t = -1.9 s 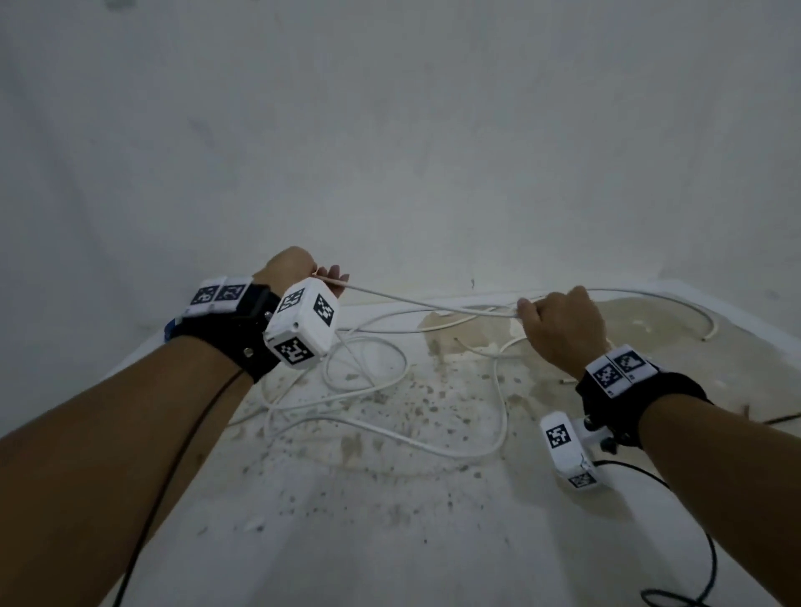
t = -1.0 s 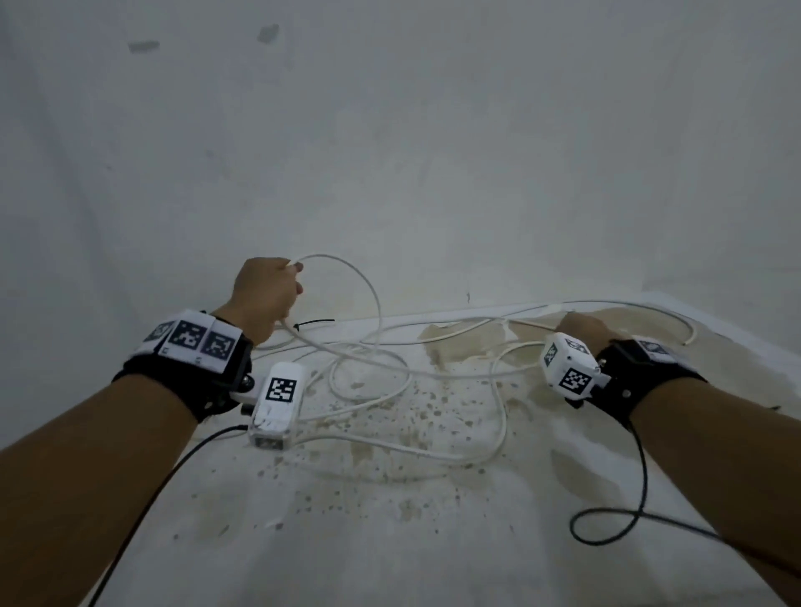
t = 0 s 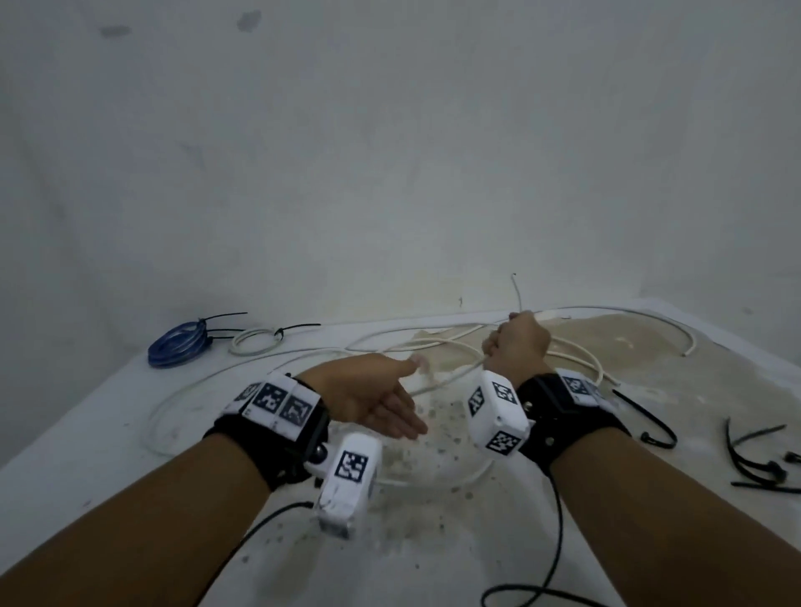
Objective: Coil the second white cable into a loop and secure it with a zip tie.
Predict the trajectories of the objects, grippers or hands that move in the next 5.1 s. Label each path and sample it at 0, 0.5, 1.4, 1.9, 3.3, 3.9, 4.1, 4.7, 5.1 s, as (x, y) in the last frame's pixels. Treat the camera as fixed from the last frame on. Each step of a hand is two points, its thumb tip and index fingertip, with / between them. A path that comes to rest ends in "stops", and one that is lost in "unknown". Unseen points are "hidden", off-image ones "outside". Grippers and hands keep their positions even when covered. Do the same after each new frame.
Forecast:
white cable: (482, 363) (417, 399) (377, 331) (375, 324) (374, 316) (375, 321) (375, 320) (377, 311) (377, 313)
left hand: (426, 356)/(417, 411) (332, 336)/(342, 332) (361, 286)/(367, 291) (364, 276)/(374, 281) (363, 264)/(373, 276) (368, 265)/(377, 278) (368, 264)/(377, 276) (364, 261)/(370, 275) (374, 262)/(378, 281)
right hand: (516, 320)/(508, 319) (467, 321)/(453, 346) (390, 263)/(384, 285) (391, 270)/(386, 287) (395, 264)/(393, 269) (383, 269)/(381, 284) (379, 271)/(385, 287) (374, 275)/(383, 287) (383, 271)/(380, 292)

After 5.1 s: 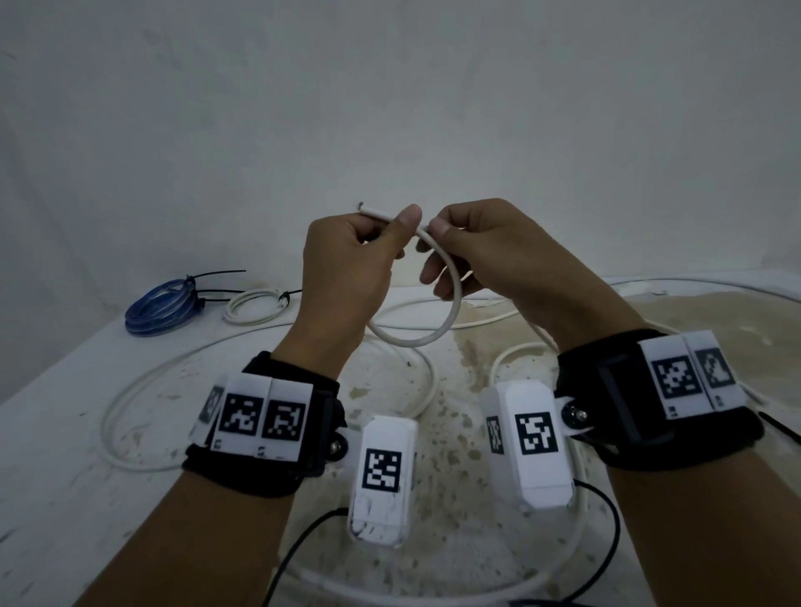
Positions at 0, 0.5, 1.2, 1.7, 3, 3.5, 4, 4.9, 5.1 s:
white cable: (414, 285) (417, 290) (421, 284) (559, 16) (420, 185) (387, 197) (391, 211) (366, 227) (362, 218)
left hand: (414, 202)/(417, 234) (405, 205)/(416, 236) (417, 200)/(422, 222) (597, 213)/(663, 279) (369, 92)/(392, 112) (359, 101)/(367, 129) (353, 118)/(383, 134) (376, 106)/(376, 167) (358, 89)/(375, 142)
right hand: (426, 217)/(420, 251) (415, 222)/(417, 249) (424, 217)/(429, 257) outside (483, 121)/(461, 161) (443, 141)/(424, 182) (440, 153)/(426, 200) (419, 134)/(405, 174) (400, 143)/(401, 166)

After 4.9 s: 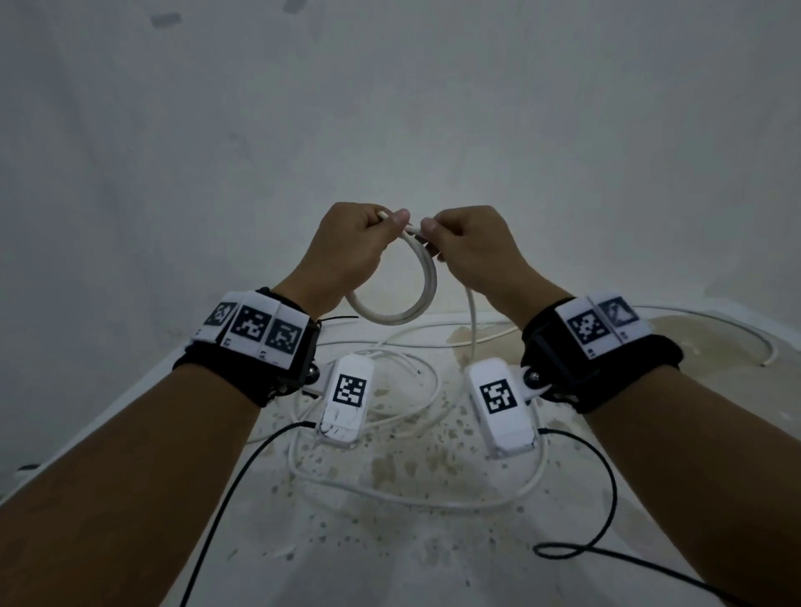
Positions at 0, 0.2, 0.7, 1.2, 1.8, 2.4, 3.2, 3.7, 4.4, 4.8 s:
white cable: (393, 273) (392, 268) (400, 279) (409, 282) (413, 263) (418, 281) (417, 305) (412, 313) (416, 321) (417, 324)
left hand: (400, 208)/(399, 238) (391, 199)/(399, 225) (391, 208)/(409, 231) (410, 226)/(409, 240) (381, 267)/(396, 273) (396, 252)/(402, 239) (393, 274)/(413, 267) (409, 264)/(406, 285) (407, 280)/(412, 292) (414, 279)/(411, 295)
right hand: (425, 220)/(417, 241) (414, 227)/(415, 239) (419, 244)/(404, 260) (423, 231)/(420, 258) (456, 243)/(440, 258) (446, 255)/(436, 273) (428, 269)/(427, 289) (430, 258)/(414, 299) (422, 278)/(420, 303) (419, 280)/(420, 305)

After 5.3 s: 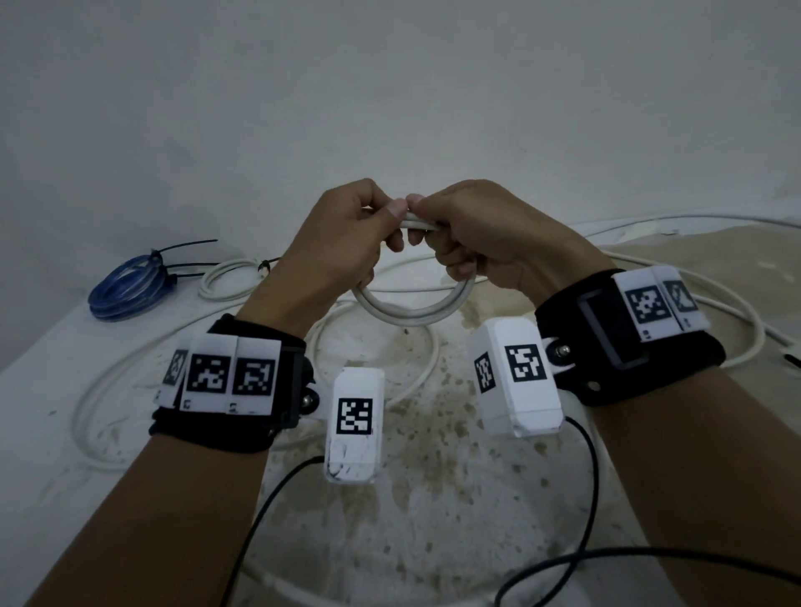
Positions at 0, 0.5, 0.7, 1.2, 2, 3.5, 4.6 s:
white cable: (413, 272) (428, 274) (459, 280) (601, 410) (669, 438) (452, 326) (424, 262)
black zip tie: (792, 360) (792, 360) (792, 360) (779, 373) (758, 392) (447, 251) (409, 185)
left hand: (398, 200)/(396, 226) (408, 187)/(412, 216) (446, 169)/(442, 212) (568, 284)/(578, 337) (634, 311)/(641, 368) (423, 220)/(422, 258) (400, 188)/(409, 208)
right hand: (408, 197)/(416, 238) (422, 187)/(437, 231) (454, 181)/(474, 229) (599, 275)/(593, 357) outside (478, 218)/(479, 221) (423, 169)/(414, 178)

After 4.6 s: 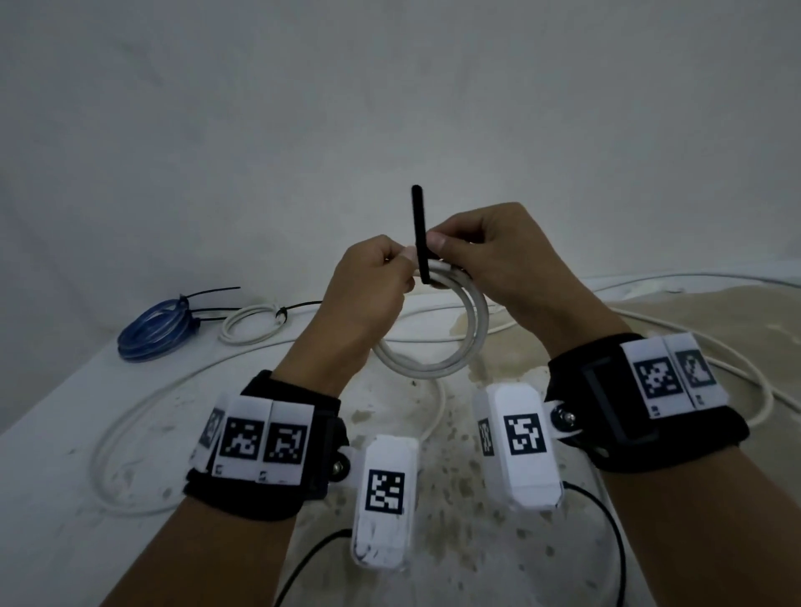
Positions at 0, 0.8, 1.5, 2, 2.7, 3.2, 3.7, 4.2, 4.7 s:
white cable: (431, 320) (395, 309) (399, 316) (396, 313) (393, 315) (392, 318) (390, 318) (399, 326) (421, 329)
black zip tie: (421, 240) (386, 257) (392, 264) (386, 266) (383, 268) (386, 270) (401, 273) (404, 272) (438, 277)
left hand: (410, 252)/(418, 271) (375, 238)/(398, 254) (382, 243)/(406, 257) (377, 244)/(397, 263) (375, 246)/(395, 259) (378, 248)/(401, 260) (391, 249)/(406, 265) (402, 243)/(420, 264) (427, 250)/(448, 272)
right hand: (431, 237)/(423, 244) (399, 251)/(380, 235) (409, 221)/(395, 210) (396, 234)/(393, 242) (395, 238)/(394, 244) (399, 236)/(398, 243) (409, 245)/(417, 255) (414, 222)/(425, 257) (438, 238)/(438, 244)

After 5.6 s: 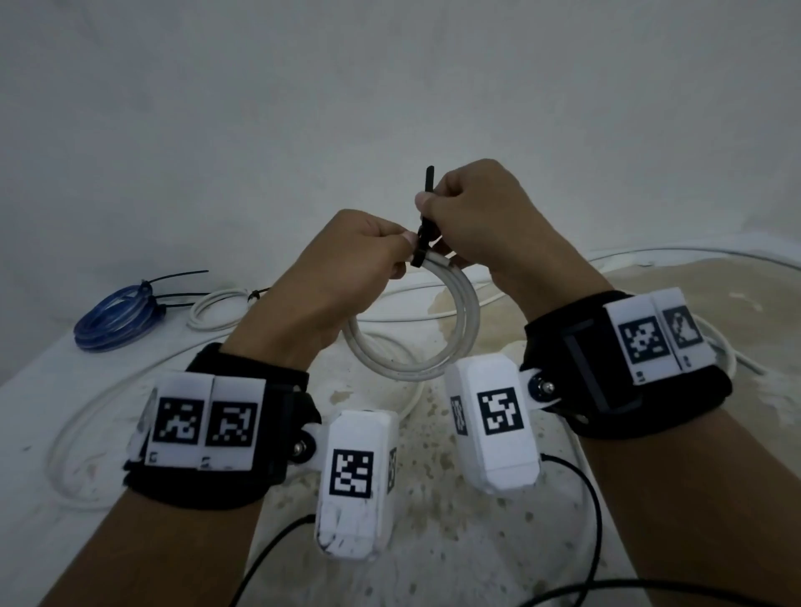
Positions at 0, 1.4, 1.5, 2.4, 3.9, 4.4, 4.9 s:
white cable: (411, 315) (437, 316) (437, 317) (420, 314) (401, 307) (277, 235) (112, 262)
black zip tie: (425, 219) (434, 204) (427, 202) (410, 202) (398, 218) (315, 141) (197, 186)
left hand: (406, 234)/(427, 256) (417, 241)/(438, 248) (417, 240)/(437, 251) (397, 234)/(417, 253) (383, 244)/(400, 253) (204, 202)/(238, 226) outside/(20, 279)
right hand: (421, 192)/(429, 221) (424, 176)/(428, 200) (418, 173)/(423, 197) (401, 201)/(418, 221) (380, 228)/(381, 269) (284, 125)/(265, 187) (143, 221)/(139, 244)

